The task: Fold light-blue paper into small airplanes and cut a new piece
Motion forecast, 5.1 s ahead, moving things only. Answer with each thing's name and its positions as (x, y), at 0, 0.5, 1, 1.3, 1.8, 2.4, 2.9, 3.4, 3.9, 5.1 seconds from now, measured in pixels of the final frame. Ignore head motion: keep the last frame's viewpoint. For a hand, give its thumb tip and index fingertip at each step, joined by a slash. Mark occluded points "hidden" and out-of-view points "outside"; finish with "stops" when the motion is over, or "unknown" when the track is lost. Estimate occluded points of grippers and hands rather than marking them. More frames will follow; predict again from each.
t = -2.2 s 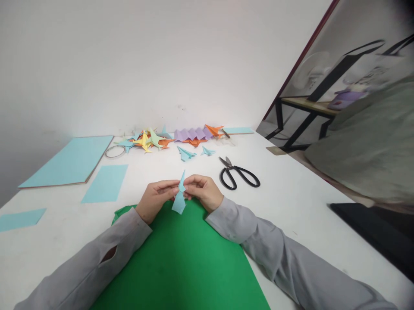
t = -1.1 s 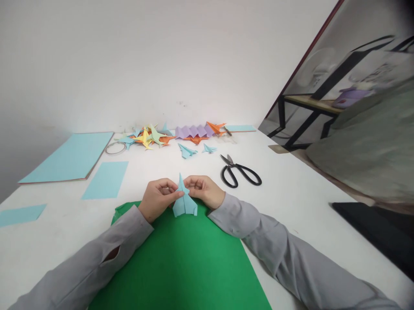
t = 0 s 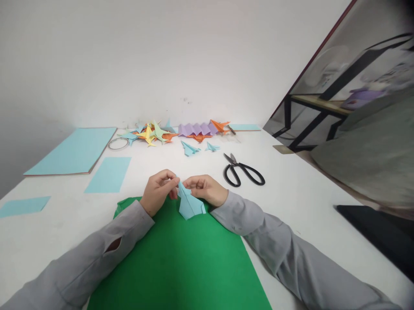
light-blue paper airplane: (190, 202) (190, 203) (191, 203) (192, 203) (194, 204) (194, 204) (194, 204) (191, 192) (193, 186) (187, 171)
left hand: (181, 179)/(177, 184) (178, 178)/(177, 179) (177, 180)/(177, 181) (176, 179)/(176, 181) (174, 178)/(176, 181) (176, 180)/(177, 181) (175, 179)/(176, 182) (183, 183)/(184, 188) (189, 192)/(181, 198) (183, 181)/(173, 179)
right hand: (186, 194)/(181, 189) (187, 194)/(182, 189) (187, 194)/(182, 189) (187, 194)/(182, 189) (189, 194)/(183, 190) (190, 195)/(182, 190) (190, 194)/(183, 190) (193, 184)/(189, 179) (196, 178)/(194, 173) (196, 173)/(200, 170)

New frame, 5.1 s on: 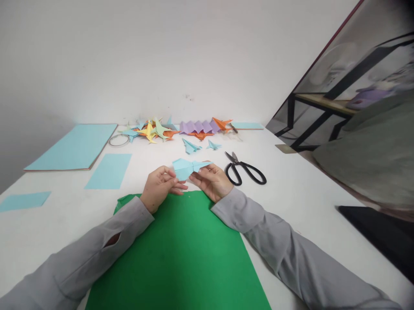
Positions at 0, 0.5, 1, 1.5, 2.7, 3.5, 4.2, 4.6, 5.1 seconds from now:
light-blue paper airplane: (188, 169) (189, 168) (188, 171) (187, 179) (197, 183) (195, 174) (197, 174) stops
left hand: (183, 178)/(174, 176) (185, 183)/(182, 176) (175, 171)/(167, 171) (176, 173)/(173, 172) (182, 178)/(179, 177) (187, 185)/(184, 183) (188, 184)/(185, 189) (189, 185)/(186, 187) (192, 190)/(185, 191)
right hand: (197, 170)/(201, 168) (197, 169)/(202, 168) (197, 171)/(201, 168) (196, 174)/(198, 169) (189, 180)/(189, 177) (185, 184)/(186, 184) (183, 184)/(183, 185) (184, 180)/(187, 186) (186, 177)/(191, 189)

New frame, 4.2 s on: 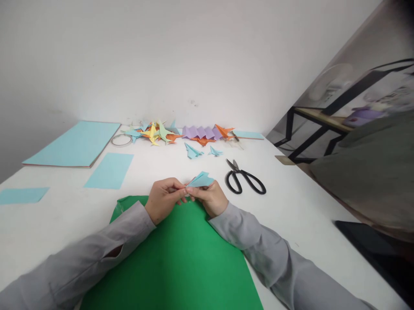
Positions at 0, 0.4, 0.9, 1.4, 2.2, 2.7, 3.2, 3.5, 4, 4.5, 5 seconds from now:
light-blue paper airplane: (200, 180) (202, 178) (201, 177) (195, 171) (199, 176) (198, 176) (196, 181) (194, 180) (189, 183) stops
left hand: (191, 189)/(187, 194) (192, 191)/(188, 192) (195, 195)/(187, 196) (187, 183)/(186, 184) (187, 186)/(191, 189) (188, 187)/(184, 184) (189, 189)/(189, 184) (191, 190)/(188, 184) (192, 194)/(181, 192) stops
right hand: (185, 189)/(185, 190) (187, 185)/(189, 191) (189, 182)/(193, 195) (190, 183)/(190, 183) (188, 185)/(188, 184) (188, 187)/(188, 186) (189, 193)/(186, 190) (189, 193)/(188, 190) (189, 195)/(187, 193) stops

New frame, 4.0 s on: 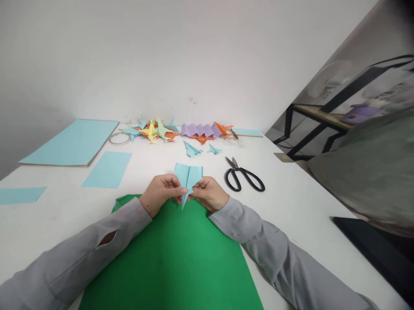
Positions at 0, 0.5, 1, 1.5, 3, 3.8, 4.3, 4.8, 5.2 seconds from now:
light-blue paper airplane: (188, 180) (187, 180) (186, 180) (186, 184) (192, 177) (216, 156) (225, 148) (225, 147) (226, 150)
left hand: (190, 191)/(180, 190) (189, 190)/(182, 192) (192, 192)/(181, 191) (191, 195)/(180, 195) (183, 187)/(182, 175) (175, 177)/(173, 172) (176, 180)/(175, 175) stops
right hand: (188, 192)/(185, 190) (188, 192)/(184, 193) (187, 192)/(185, 191) (185, 198)/(184, 195) (193, 182)/(194, 178) unknown

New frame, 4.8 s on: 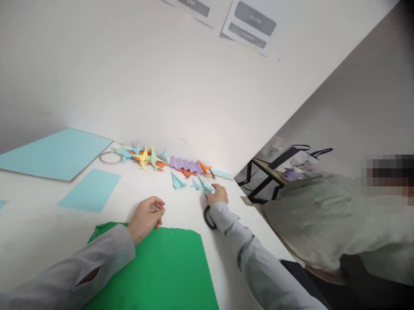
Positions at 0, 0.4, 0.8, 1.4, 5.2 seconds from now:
light-blue paper airplane: (207, 185) (207, 187) (204, 185) (172, 182) (172, 175)
small light-blue paper sheet: (91, 190) (91, 190) (91, 190) (91, 190) (161, 211)
left hand: (166, 211)/(165, 207) (165, 212)/(165, 208) (166, 212)/(166, 209) (165, 211)/(166, 209) (155, 207)/(162, 199)
right hand: (211, 194)/(212, 187) (213, 195)/(215, 189) (211, 191)/(211, 188) (182, 189)/(180, 186) unknown

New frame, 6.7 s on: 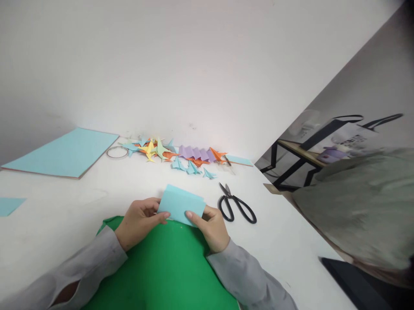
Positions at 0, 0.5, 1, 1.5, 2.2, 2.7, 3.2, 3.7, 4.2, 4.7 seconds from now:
small light-blue paper sheet: (182, 205) (179, 210) (173, 227) (178, 230) (174, 202) (173, 205) (168, 200) (176, 205) (179, 196) (186, 222)
left hand: (171, 213)/(168, 221) (171, 211)/(163, 221) (159, 195)/(161, 202) (171, 214)/(167, 213) (152, 195)/(148, 194) (164, 203)/(161, 193) (160, 198)/(160, 190) (167, 214)/(171, 197) (171, 215)/(168, 191) (168, 219)/(161, 222)
right hand: (187, 212)/(185, 215) (183, 216)/(182, 212) (186, 226)/(192, 228) (196, 217)/(197, 218) (190, 215)/(198, 189) (193, 218)/(185, 211) (185, 216)/(190, 189) (179, 224)/(183, 211) (190, 206)/(193, 210) (200, 200)/(195, 199)

